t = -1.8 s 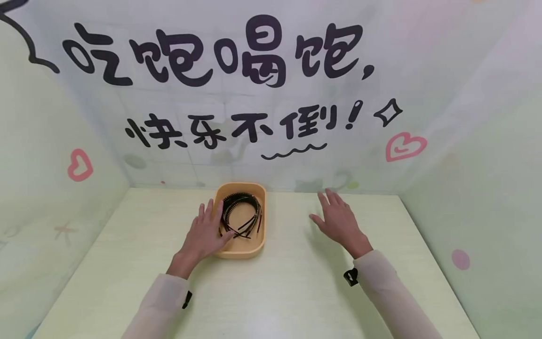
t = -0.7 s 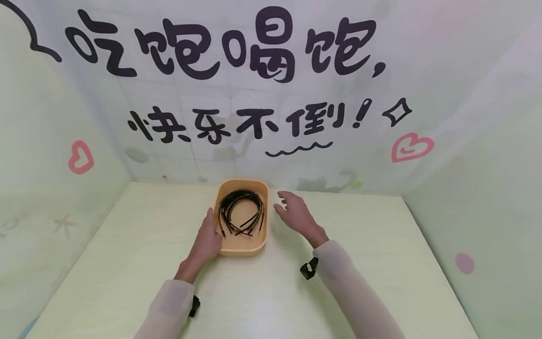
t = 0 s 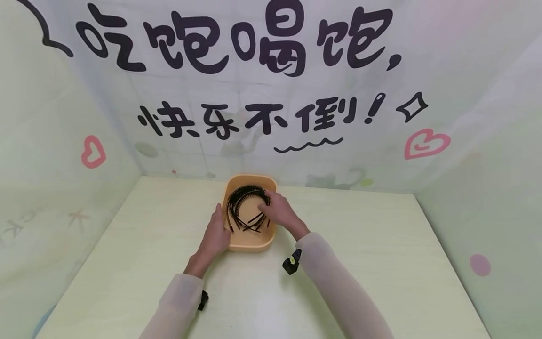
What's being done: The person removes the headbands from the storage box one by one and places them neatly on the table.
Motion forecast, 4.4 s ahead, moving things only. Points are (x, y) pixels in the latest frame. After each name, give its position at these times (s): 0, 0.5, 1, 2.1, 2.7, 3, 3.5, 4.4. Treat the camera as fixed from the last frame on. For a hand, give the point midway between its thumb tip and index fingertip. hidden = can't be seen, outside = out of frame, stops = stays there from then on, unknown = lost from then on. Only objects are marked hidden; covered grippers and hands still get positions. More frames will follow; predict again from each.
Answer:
black toothed headband: hidden (250, 205) (250, 207) (262, 200) (281, 198) (287, 198) (295, 199) (299, 209)
right hand: (254, 197) (255, 197) (254, 199) (274, 196) (293, 192) (298, 192) (306, 194) (309, 203)

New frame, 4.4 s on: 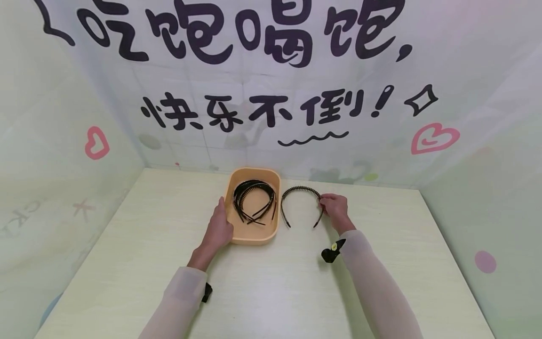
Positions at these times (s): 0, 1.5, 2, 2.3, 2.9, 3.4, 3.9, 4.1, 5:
black toothed headband: hidden hidden hidden hidden hidden (252, 202) (253, 201) (256, 200) (263, 193)
right hand: (312, 198) (298, 192) (266, 187) (256, 189) (254, 191) (256, 199) (259, 195) (263, 193) (272, 189)

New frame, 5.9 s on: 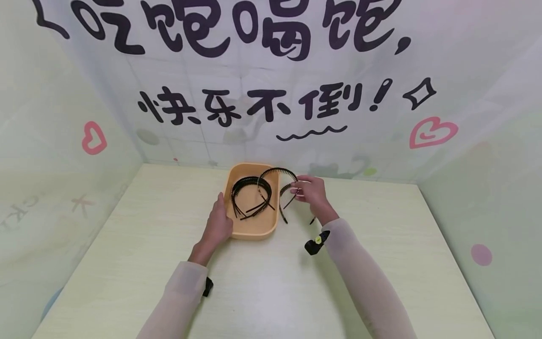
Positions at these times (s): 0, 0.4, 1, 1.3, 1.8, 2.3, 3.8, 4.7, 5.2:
black toothed headband: (278, 186) (292, 189) (310, 190) (318, 192) (327, 194) (336, 196) (339, 203) stops
right hand: (287, 180) (301, 182) (319, 185) (327, 187) (336, 189) (344, 193) (350, 198) (354, 197) (341, 186)

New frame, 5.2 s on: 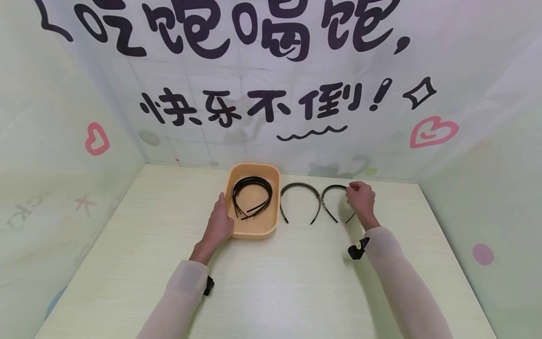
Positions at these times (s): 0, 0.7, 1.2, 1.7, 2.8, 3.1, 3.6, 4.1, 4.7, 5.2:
black toothed headband: hidden hidden hidden hidden (252, 197) (251, 195) (252, 196) (255, 195) (262, 195) (281, 194)
right hand: (342, 186) (313, 180) (290, 180) (266, 185) (256, 185) (253, 188) (253, 191) (263, 187) (273, 186) (290, 185)

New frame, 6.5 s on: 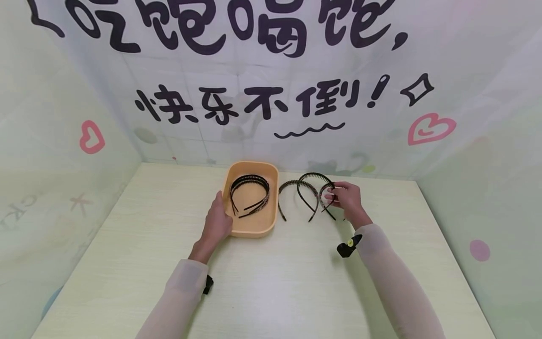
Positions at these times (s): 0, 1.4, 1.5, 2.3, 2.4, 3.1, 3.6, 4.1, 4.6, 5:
black toothed headband: (316, 191) (351, 199) (354, 198) (374, 201) stops
right hand: (325, 185) (359, 196) (362, 197) (380, 200) (381, 200) (384, 201) stops

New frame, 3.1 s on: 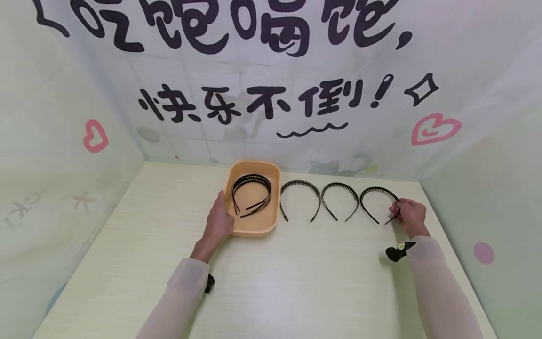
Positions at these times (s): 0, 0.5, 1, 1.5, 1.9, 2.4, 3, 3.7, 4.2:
right hand: (387, 201) (389, 200) (388, 201) (388, 201) (389, 199) (372, 190) (346, 186) (307, 186) (276, 188)

